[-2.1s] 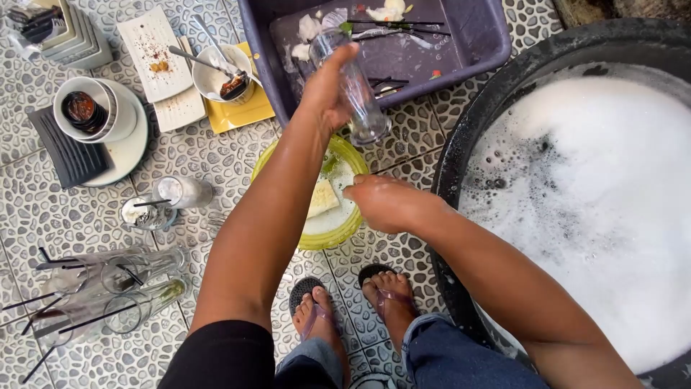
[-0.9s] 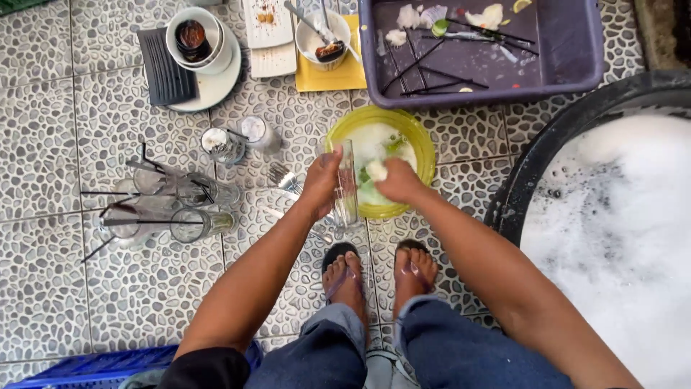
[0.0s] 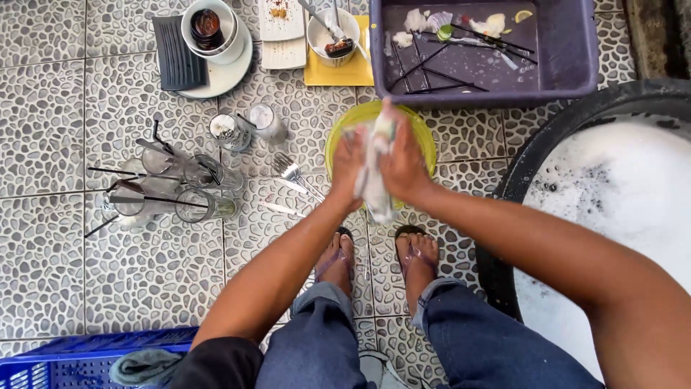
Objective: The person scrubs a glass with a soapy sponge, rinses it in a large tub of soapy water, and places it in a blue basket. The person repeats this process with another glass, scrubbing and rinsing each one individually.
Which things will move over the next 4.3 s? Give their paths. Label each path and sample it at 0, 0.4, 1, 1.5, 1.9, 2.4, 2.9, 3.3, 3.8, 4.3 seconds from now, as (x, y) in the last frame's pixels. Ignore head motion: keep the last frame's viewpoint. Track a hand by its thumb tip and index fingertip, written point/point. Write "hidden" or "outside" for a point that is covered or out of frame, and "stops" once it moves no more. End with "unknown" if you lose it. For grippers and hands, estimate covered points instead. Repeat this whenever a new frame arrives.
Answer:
tall clear glass: (370, 178) (366, 178) (361, 142) (354, 143) (350, 137) (367, 145) (388, 173) (386, 170) (368, 139) (383, 167)
yellow sponge: (383, 130) (373, 128) (380, 155) (372, 169) (375, 171) (396, 164) (407, 111) (403, 110) (393, 148) (395, 107)
left hand: (364, 125)/(369, 134) (370, 125)/(375, 137) (353, 100)/(367, 112) (339, 105)/(349, 116) (339, 103)/(341, 118) (368, 123)/(362, 114) (395, 137)/(393, 130) (387, 128)/(393, 133) (369, 122)/(359, 106) (368, 117)/(383, 121)
right hand: (378, 141)/(383, 114) (376, 138)/(378, 104) (378, 170)/(380, 142) (370, 183)/(369, 155) (377, 181)/(371, 156) (394, 153)/(383, 155) (407, 117)/(407, 93) (402, 116)/(405, 92) (365, 179)/(388, 122) (397, 124)/(400, 91)

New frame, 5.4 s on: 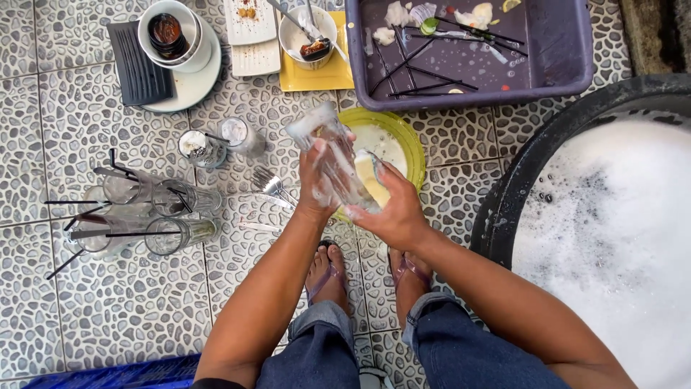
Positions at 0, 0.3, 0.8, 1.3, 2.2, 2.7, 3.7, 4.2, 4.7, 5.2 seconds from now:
tall clear glass: (334, 159) (334, 151) (333, 155) (337, 158) (335, 157) (337, 154) (353, 183) (347, 181) (352, 182) (353, 175)
yellow sponge: (371, 178) (366, 176) (361, 180) (367, 171) (362, 171) (356, 167) (378, 180) (372, 184) (375, 192) (374, 194)
left hand: (316, 142)/(331, 128) (329, 121)/(333, 120) (312, 131)/(328, 130) (302, 127)/(348, 127) (322, 133)/(336, 131) (331, 138)/(356, 137) (371, 205)/(367, 163) (361, 205)/(367, 165) (361, 209)/(377, 170) (355, 194)/(382, 165)
right hand: (343, 213)/(353, 174) (357, 199)/(362, 160) (367, 204)/(360, 173) (380, 198)/(367, 162) (368, 193)/(359, 162) (363, 187)/(357, 165) (401, 169)/(385, 167) (412, 185)/(395, 186) (405, 202)/(385, 207) (389, 205)/(370, 193)

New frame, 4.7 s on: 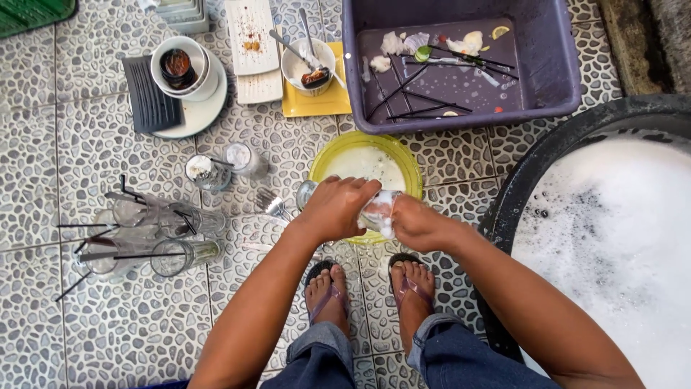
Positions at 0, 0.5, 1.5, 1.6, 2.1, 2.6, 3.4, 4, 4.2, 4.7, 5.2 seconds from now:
tall clear glass: (350, 204) (350, 198) (402, 155) (415, 143) (351, 173) (349, 174) (559, 163) (568, 242) (553, 242) (569, 236) (605, 245)
yellow sponge: (373, 214) (372, 215) (425, 172) (428, 163) (363, 184) (363, 185) (573, 212) (566, 265) (554, 259) (574, 251) (606, 269)
left hand: (360, 231)/(374, 192) (354, 216)/(378, 187) (389, 153)/(425, 123) (398, 155)/(398, 113) (342, 143)/(350, 142) (340, 151)/(349, 146) (625, 161)/(585, 141) (610, 237)/(558, 231) (593, 236)/(554, 236) (586, 222)/(556, 212) (640, 272)/(624, 231)
right hand: (402, 223)/(383, 228) (387, 226)/(368, 215) (438, 182)/(409, 152) (446, 176)/(423, 145) (379, 199)/(359, 186) (370, 203)/(348, 191) (556, 216)/(558, 199) (548, 279)/(548, 272) (533, 271)/(525, 271) (584, 265)/(579, 246) (589, 277)/(584, 252)

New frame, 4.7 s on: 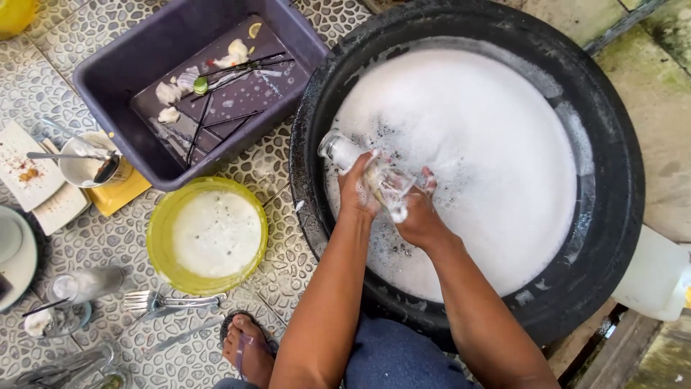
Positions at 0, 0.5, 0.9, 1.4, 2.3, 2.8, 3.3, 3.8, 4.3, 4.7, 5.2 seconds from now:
tall clear glass: (369, 174) (380, 171) (375, 174) (366, 171) (382, 174) (380, 181) (381, 175) (386, 176) (377, 169) stops
yellow sponge: (380, 184) (392, 189) (387, 186) (380, 183) (374, 165) (377, 183) (374, 173) (381, 172) (375, 164) (371, 169) (371, 171)
left hand: (375, 155)/(364, 157) (404, 179)/(395, 148) (377, 151)/(355, 165) (362, 151)/(376, 147) (397, 172)/(396, 149) (378, 153)/(382, 151) (373, 154)/(378, 149) (382, 160)/(380, 145) (381, 166)/(385, 145) (375, 156)/(384, 151) (377, 157)/(383, 152)
right hand: (381, 194)/(373, 180) (382, 204)/(370, 185) (387, 199)/(374, 179) (390, 213)/(386, 200) (388, 235)/(366, 194) (369, 223)/(364, 189) (380, 218)/(380, 186) (390, 217)/(383, 196) (428, 192)/(389, 182) (412, 204)/(385, 193) (412, 195)/(389, 191)

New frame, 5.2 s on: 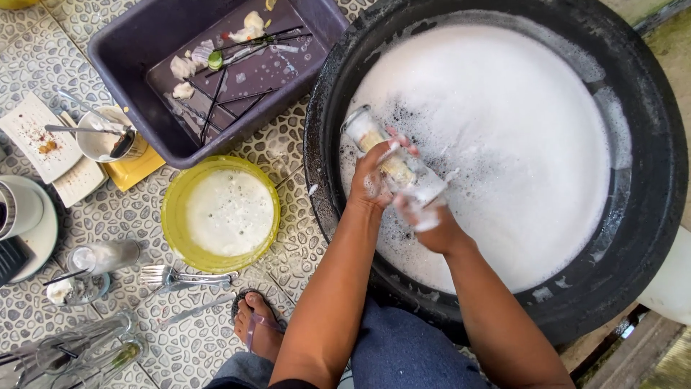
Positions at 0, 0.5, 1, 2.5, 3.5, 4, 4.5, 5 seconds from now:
tall clear glass: (393, 159) (393, 166) (407, 160) (395, 156) (389, 164) (392, 154) (408, 166) (389, 161)
yellow sponge: (387, 158) (387, 165) (402, 161) (392, 160) (403, 178) (389, 154) (410, 172) (395, 167)
left hand: (393, 143)/(399, 138) (395, 141)/(401, 142) (403, 146)/(402, 138) (412, 147)/(410, 142) (396, 153)/(400, 138) (406, 154)/(413, 151) (385, 140)/(395, 138) (395, 155)/(399, 136)
right hand: (428, 185)/(404, 179) (405, 197)/(394, 185) (447, 184)/(419, 163) (424, 183)/(406, 164) (453, 169)/(410, 161) (413, 204)/(399, 194) (398, 201)/(412, 188) (466, 168)/(406, 151)

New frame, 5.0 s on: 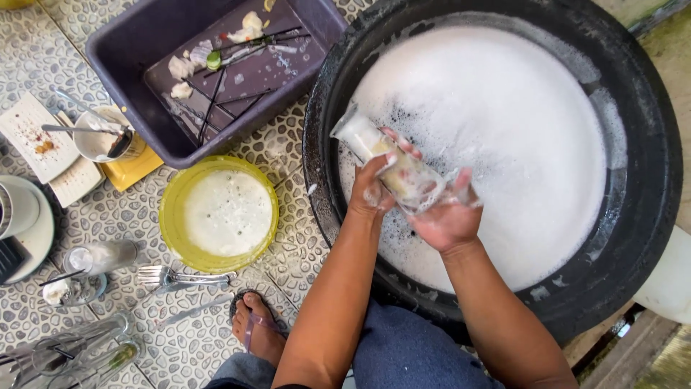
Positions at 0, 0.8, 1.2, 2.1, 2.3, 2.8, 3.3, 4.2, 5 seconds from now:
tall clear glass: (389, 160) (390, 167) (392, 170) (387, 162) (375, 156) (364, 156) (361, 159) (271, 195) (221, 237)
yellow sponge: (394, 165) (396, 173) (397, 176) (406, 179) (435, 191) (454, 177) (448, 157) (287, 146) (202, 221)
left hand: (394, 154)/(398, 135) (388, 142)/(400, 144) (401, 151)/(401, 134) (395, 157)/(396, 138) (370, 151)/(374, 134) (357, 138)/(365, 131) (346, 137)/(362, 135) (234, 181)/(259, 172) (180, 236)/(214, 215)
right hand: (465, 166)/(405, 150) (395, 200)/(396, 188) (444, 170)/(406, 157) (452, 172)/(419, 167) (460, 176)/(451, 198) (448, 178)/(461, 159) (442, 163)/(453, 154) (299, 152)/(302, 121) (218, 209)/(207, 195)

